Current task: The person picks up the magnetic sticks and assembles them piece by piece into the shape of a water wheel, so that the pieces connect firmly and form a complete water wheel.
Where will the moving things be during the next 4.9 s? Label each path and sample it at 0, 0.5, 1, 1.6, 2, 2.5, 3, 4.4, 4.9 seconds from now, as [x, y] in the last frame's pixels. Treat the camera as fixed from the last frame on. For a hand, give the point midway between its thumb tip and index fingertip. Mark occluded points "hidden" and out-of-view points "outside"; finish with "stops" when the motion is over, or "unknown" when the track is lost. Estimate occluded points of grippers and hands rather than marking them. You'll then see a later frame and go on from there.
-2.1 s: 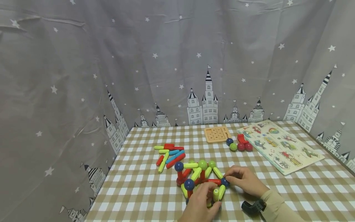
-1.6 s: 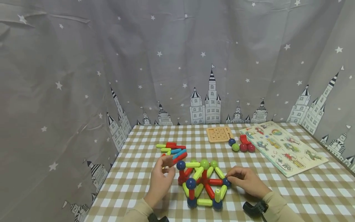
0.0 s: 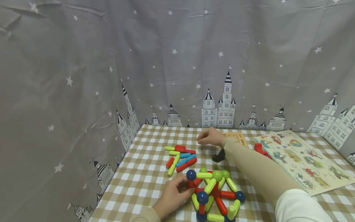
red magnetic stick: [191, 152] [188, 152] [200, 145] [226, 185] [226, 185] [226, 185] [226, 185] [227, 187] [224, 188]
green magnetic ball: [250, 156] [250, 156] [250, 156] [250, 156] [250, 156] [248, 156] [241, 165] [233, 208] [233, 208]
right hand: [192, 142] [183, 152] [194, 146] [217, 178] [237, 162] [241, 153] [231, 164] [225, 194] [226, 185]

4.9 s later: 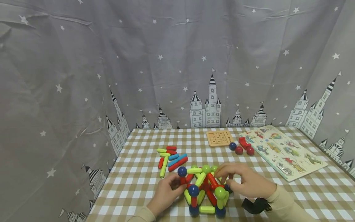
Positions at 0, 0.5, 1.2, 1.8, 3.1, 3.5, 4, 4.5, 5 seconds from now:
red magnetic stick: [183, 161] [183, 161] [183, 161] [180, 162] [231, 182] [229, 182] stops
right hand: [214, 177] [218, 184] [183, 150] [176, 162] [222, 185] [217, 174] [186, 140] [177, 154] [173, 153]

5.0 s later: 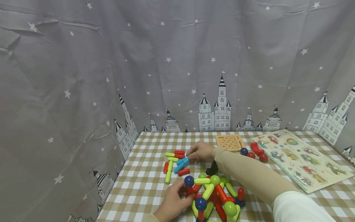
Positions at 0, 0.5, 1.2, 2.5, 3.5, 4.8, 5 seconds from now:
light blue magnetic stick: [186, 163] [191, 164] [220, 165] [227, 182] stops
red magnetic ball: [263, 157] [263, 157] [263, 157] hidden [248, 176] [242, 183] [242, 185]
right hand: [181, 157] [186, 160] [214, 162] unknown

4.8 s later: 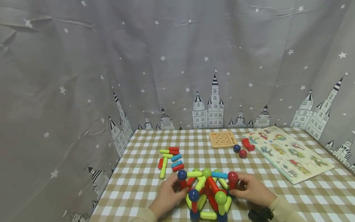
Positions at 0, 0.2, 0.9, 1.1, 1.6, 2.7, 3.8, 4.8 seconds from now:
lime green magnetic stick: [163, 173] [163, 173] [163, 172] [164, 170] [160, 173] [185, 186] [188, 184] [188, 184]
left hand: [182, 183] [182, 183] [157, 174] [156, 171] [155, 171] [174, 181] [158, 168] [156, 165]

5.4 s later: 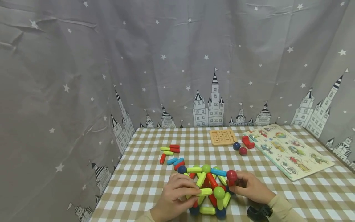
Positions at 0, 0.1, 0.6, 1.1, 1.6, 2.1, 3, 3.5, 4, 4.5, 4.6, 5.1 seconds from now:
red magnetic stick: [175, 150] [175, 150] [175, 150] [175, 150] [175, 150] [175, 150] [175, 150] [175, 150] [173, 149] [174, 150] [174, 151] [183, 153]
left hand: [194, 193] [196, 195] [201, 192] [198, 193] [196, 190] [167, 167] [182, 181] stops
right hand: [221, 184] [221, 184] [221, 184] [221, 184] [221, 184] [221, 185] [224, 170] [182, 138] [170, 151] [170, 152] [170, 152] [179, 153]

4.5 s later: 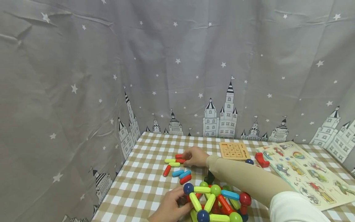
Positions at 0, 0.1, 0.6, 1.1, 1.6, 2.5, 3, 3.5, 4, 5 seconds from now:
magnetic stick-and-ball wheel structure: [216, 205] [216, 204] [217, 205] [217, 210] [216, 211] stops
red magnetic stick: [181, 161] [181, 161] [191, 165] [244, 170] [248, 208] [241, 207] stops
right hand: [176, 162] [176, 162] [186, 164] [233, 164] [243, 200] [232, 204] [234, 193] [236, 197] [241, 192] [235, 205]

